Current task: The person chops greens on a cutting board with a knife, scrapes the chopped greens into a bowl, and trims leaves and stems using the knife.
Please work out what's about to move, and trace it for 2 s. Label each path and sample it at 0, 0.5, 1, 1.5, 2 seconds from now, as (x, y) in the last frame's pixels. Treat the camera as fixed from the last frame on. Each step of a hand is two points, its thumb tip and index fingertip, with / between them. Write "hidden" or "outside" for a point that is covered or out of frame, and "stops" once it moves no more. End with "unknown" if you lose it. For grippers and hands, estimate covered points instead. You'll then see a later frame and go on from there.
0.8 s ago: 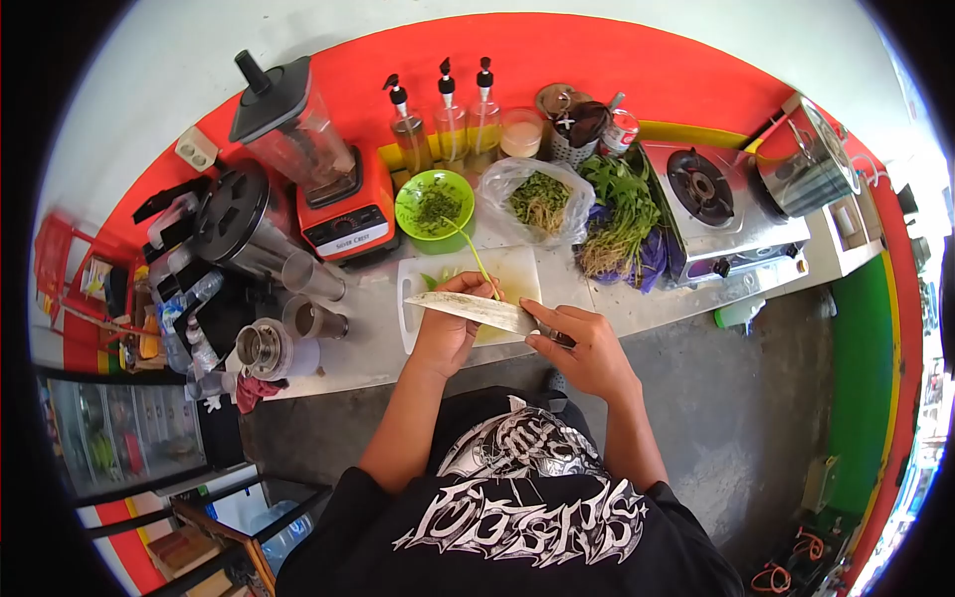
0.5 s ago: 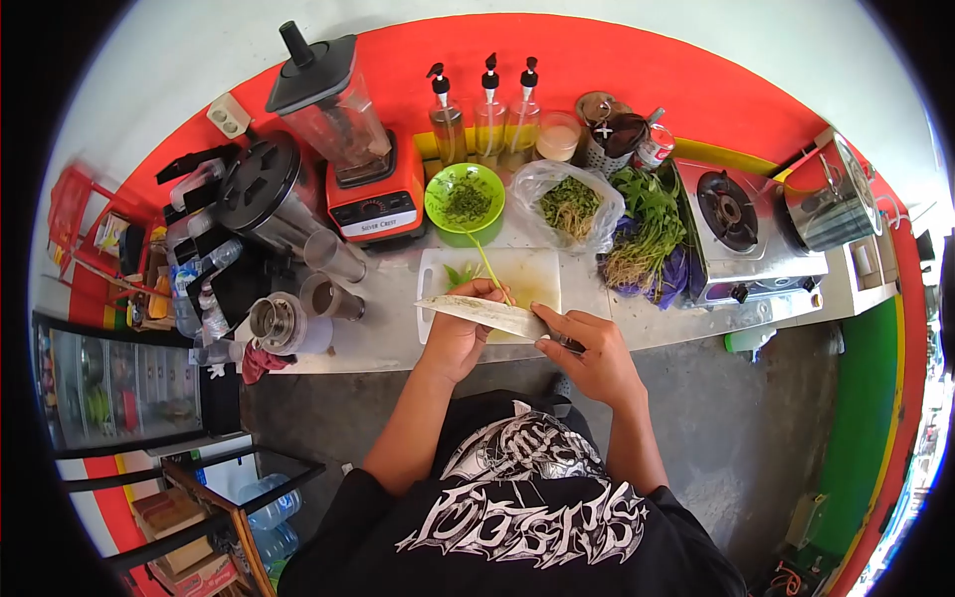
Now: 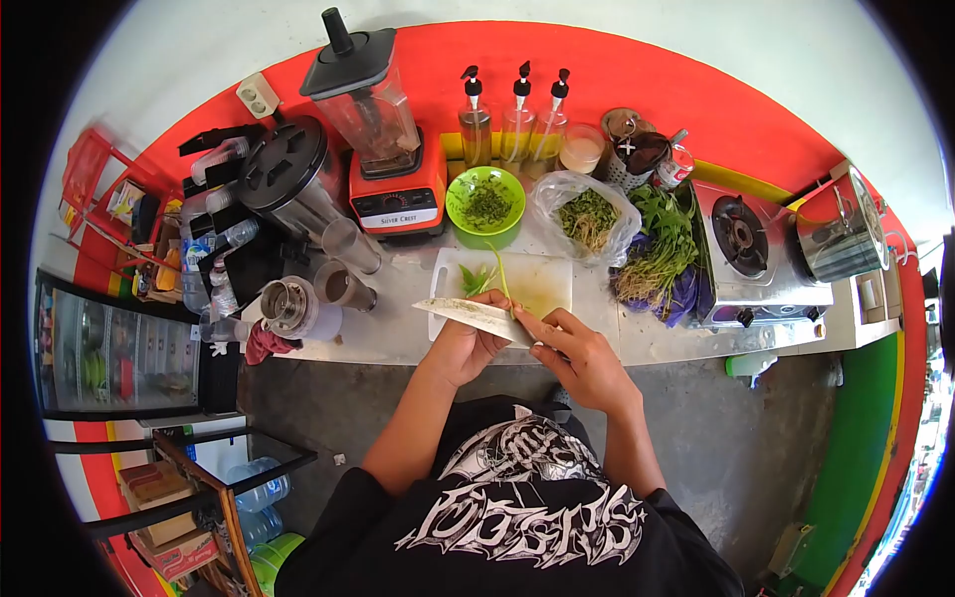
large kitchen knife: (489, 321) (494, 322) (503, 313) stops
long green vegetable stem: (504, 284) (511, 276) (527, 283) stops
left hand: (494, 293)/(503, 299) (503, 277)/(513, 282) (516, 273)/(527, 278) (523, 279)/(529, 283) (523, 282)/(530, 282)
right hand: (539, 350)/(521, 310) (542, 348)/(525, 308) (551, 346)/(538, 303) stops

